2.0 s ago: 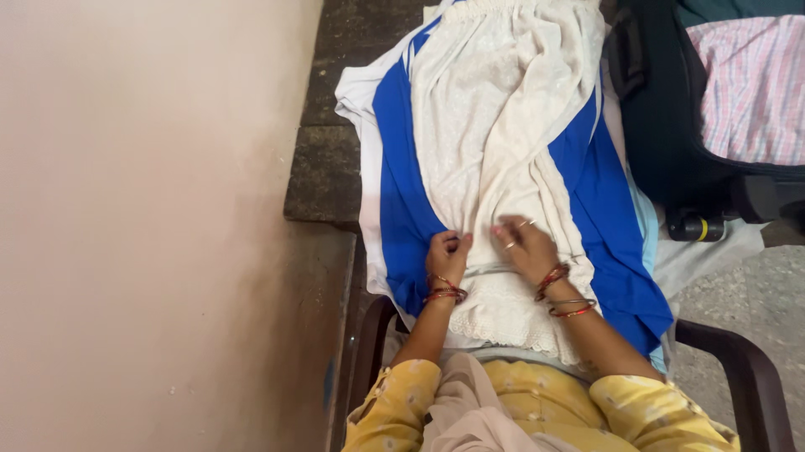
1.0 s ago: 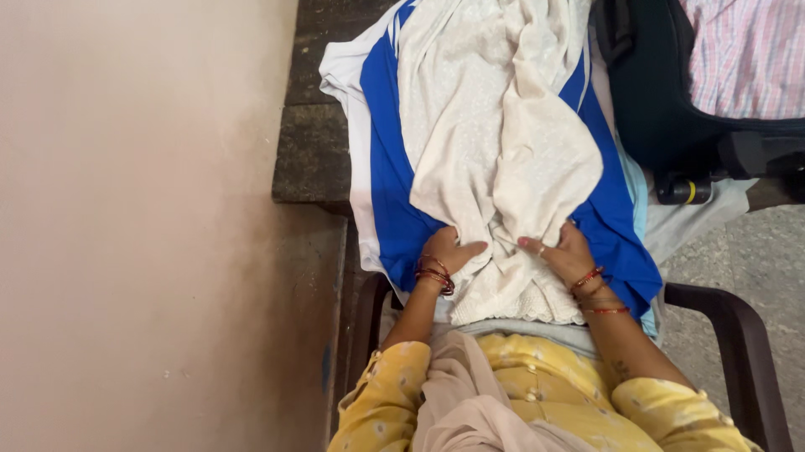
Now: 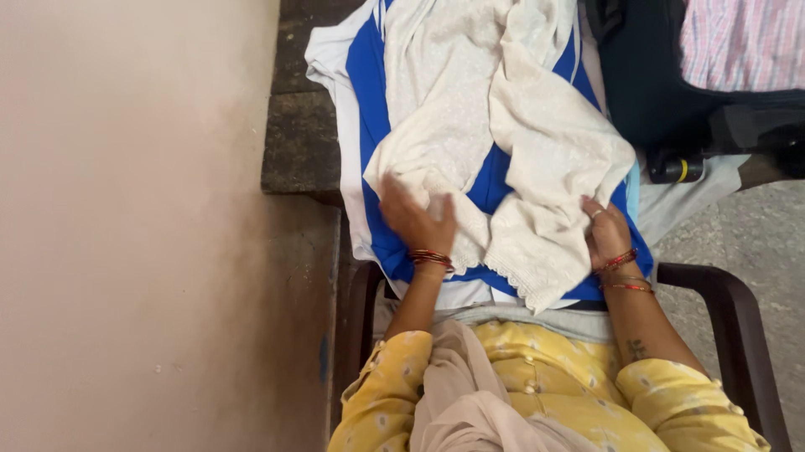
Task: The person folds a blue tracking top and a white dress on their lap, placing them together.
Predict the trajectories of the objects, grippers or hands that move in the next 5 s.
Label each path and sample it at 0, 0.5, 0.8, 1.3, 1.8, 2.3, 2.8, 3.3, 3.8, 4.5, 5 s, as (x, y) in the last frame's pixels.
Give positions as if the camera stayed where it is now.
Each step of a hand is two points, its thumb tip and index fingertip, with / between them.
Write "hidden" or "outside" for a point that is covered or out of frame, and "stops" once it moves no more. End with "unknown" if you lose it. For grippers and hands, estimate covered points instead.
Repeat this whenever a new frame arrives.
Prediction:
cream-white trousers with lace hems: (493, 126) (495, 116) (503, 71) (504, 122) (498, 123) (501, 124) (505, 122) (507, 114) (489, 108) (512, 126) (513, 119)
left hand: (452, 195)/(396, 180) (524, 211)/(524, 201) (514, 97)/(520, 64) (519, 251)/(507, 249) (460, 203)/(423, 185) (431, 194)/(426, 190) (408, 166)/(426, 159) (430, 132)/(453, 128) (373, 122)/(379, 110) (409, 254)/(395, 214) (451, 205)/(409, 165)
right hand: (582, 198)/(573, 188) (596, 200)/(589, 204) (759, 95)/(744, 92) (630, 257)/(645, 260) (531, 221)/(554, 172) (503, 199)/(510, 180) (462, 193)/(446, 201) (474, 159)/(445, 160) (541, 113)/(538, 78) (506, 270)/(536, 215) (484, 236)/(486, 199)

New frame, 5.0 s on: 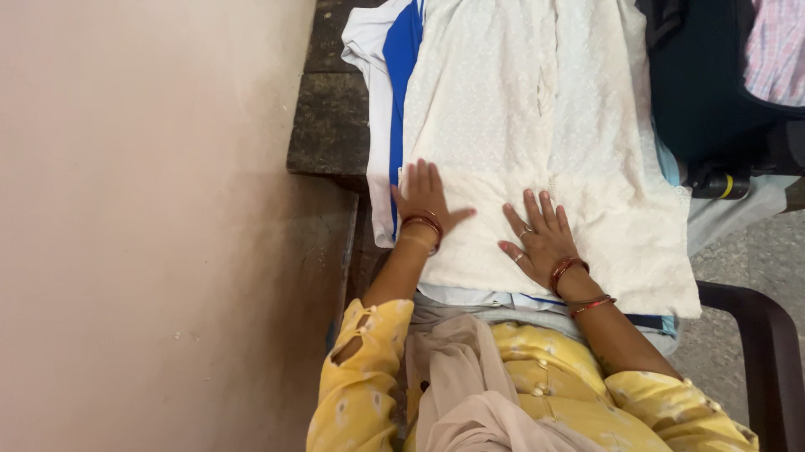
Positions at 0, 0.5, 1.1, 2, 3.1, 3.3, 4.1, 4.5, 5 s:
cream-white trousers with lace hems: (543, 123) (540, 126) (538, 123) (529, 119) (518, 107) (516, 109) (513, 112) (517, 110) (510, 109)
left hand: (471, 208)/(430, 164) (401, 155)/(390, 151) (494, 154)/(456, 122) (475, 102)/(451, 96) (515, 63)/(470, 26) (526, 85)/(482, 56) (531, 162)/(491, 97) (532, 157)/(474, 88) (528, 157)/(501, 93)
right hand: (503, 243)/(508, 204) (503, 247)/(507, 209) (504, 251)/(508, 214) (539, 144)/(568, 105) (516, 144)/(541, 102) (519, 142)/(543, 104) (548, 70)/(584, 20) (550, 22)/outside (490, 52)/(514, 9)

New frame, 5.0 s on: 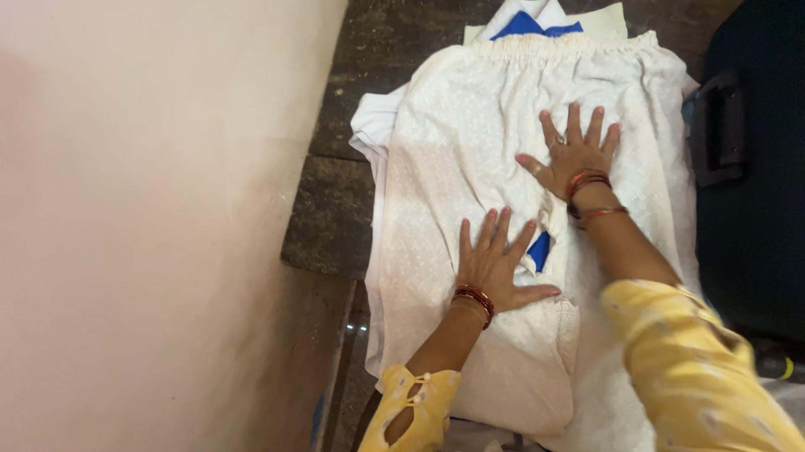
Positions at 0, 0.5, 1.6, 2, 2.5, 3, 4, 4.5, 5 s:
cream-white trousers with lace hems: (538, 229) (536, 229) (539, 218) (547, 224) (546, 238) (551, 237) (552, 245) (545, 243) (545, 243)
left hand: (556, 295)/(530, 217) (555, 298)/(525, 231) (559, 305)/(528, 219) (562, 339)/(529, 249) (503, 451)/(494, 340) (451, 436)/(430, 410) (578, 356)/(574, 279) (573, 357)/(559, 273) (567, 345)/(554, 264)
right hand: (519, 157)/(550, 109) (530, 139)/(556, 99) (540, 251)/(558, 209) (567, 345)/(587, 297) (541, 426)/(553, 363) outside/(529, 426) (606, 359)/(638, 319) (624, 226)/(654, 196) (616, 164)/(664, 132)

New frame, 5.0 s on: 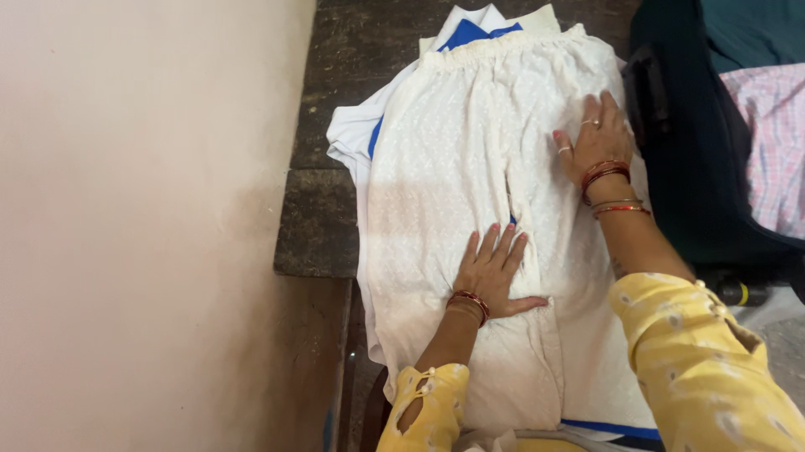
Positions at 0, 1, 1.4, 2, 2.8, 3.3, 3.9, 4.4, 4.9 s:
left hand: (543, 304)/(520, 232) (543, 299)/(520, 230) (542, 298)/(519, 229) (547, 305)/(504, 220) (549, 320)/(501, 249) (508, 289)/(458, 230) (482, 261)/(421, 217) (540, 268)/(489, 211) (516, 260)/(521, 215)
right hand: (561, 138)/(598, 106) (530, 118)/(555, 89) (479, 162)/(507, 118) (519, 229)/(534, 191) (520, 278)/(546, 231) (514, 299)/(551, 233) (517, 306)/(551, 231) (517, 311)/(552, 233) (517, 308)/(562, 230)

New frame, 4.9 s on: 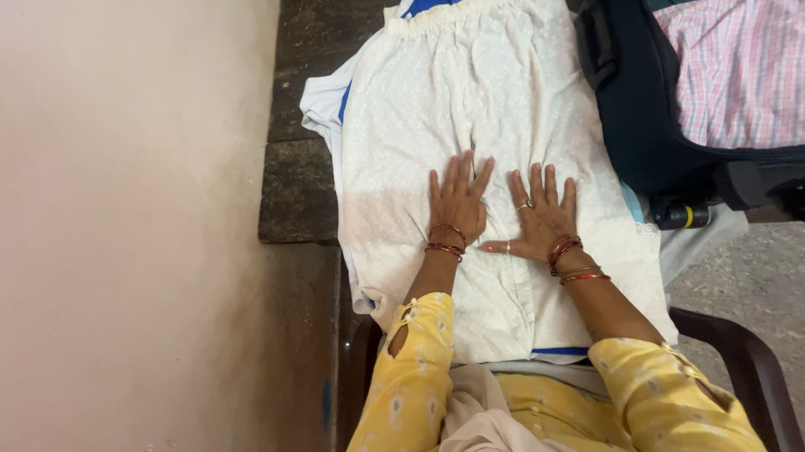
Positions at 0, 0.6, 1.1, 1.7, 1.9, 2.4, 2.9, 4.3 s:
left hand: (480, 203)/(481, 160) (505, 207)/(474, 160) (492, 205)/(473, 167) (512, 256)/(473, 197) (491, 259)/(444, 211) (411, 247)/(364, 246) (442, 262)/(388, 243) (540, 266)/(510, 216)
right hand: (484, 246)/(519, 170) (514, 205)/(550, 161) (548, 215)/(581, 175) (526, 262)/(553, 197) (530, 270)/(554, 211) (523, 294)/(538, 239) (540, 316)/(563, 265) (553, 282)/(574, 242)

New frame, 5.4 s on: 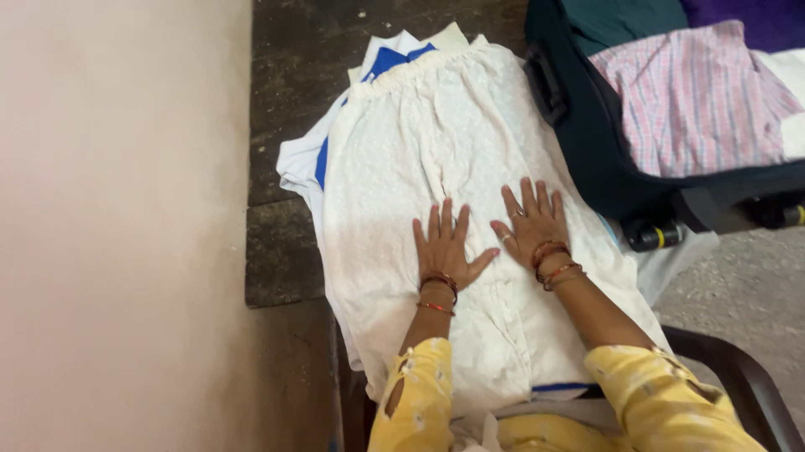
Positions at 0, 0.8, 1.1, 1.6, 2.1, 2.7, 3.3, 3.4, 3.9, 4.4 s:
left hand: (498, 250)/(463, 204) (494, 247)/(458, 200) (456, 208)/(435, 177) (411, 177)/(362, 139) (407, 174)/(359, 133) (406, 176)/(358, 133) (408, 170)/(360, 129) (408, 170)/(362, 134) (464, 228)/(409, 194) (458, 229)/(413, 199)
right hand: (494, 222)/(504, 184) (455, 180)/(473, 145) (439, 170)/(452, 132) (431, 139)/(450, 99) (426, 135)/(445, 95) (427, 134)/(446, 95) (419, 193)/(431, 152) (418, 194)/(430, 153) (423, 193)/(436, 153) (475, 236)/(490, 199)

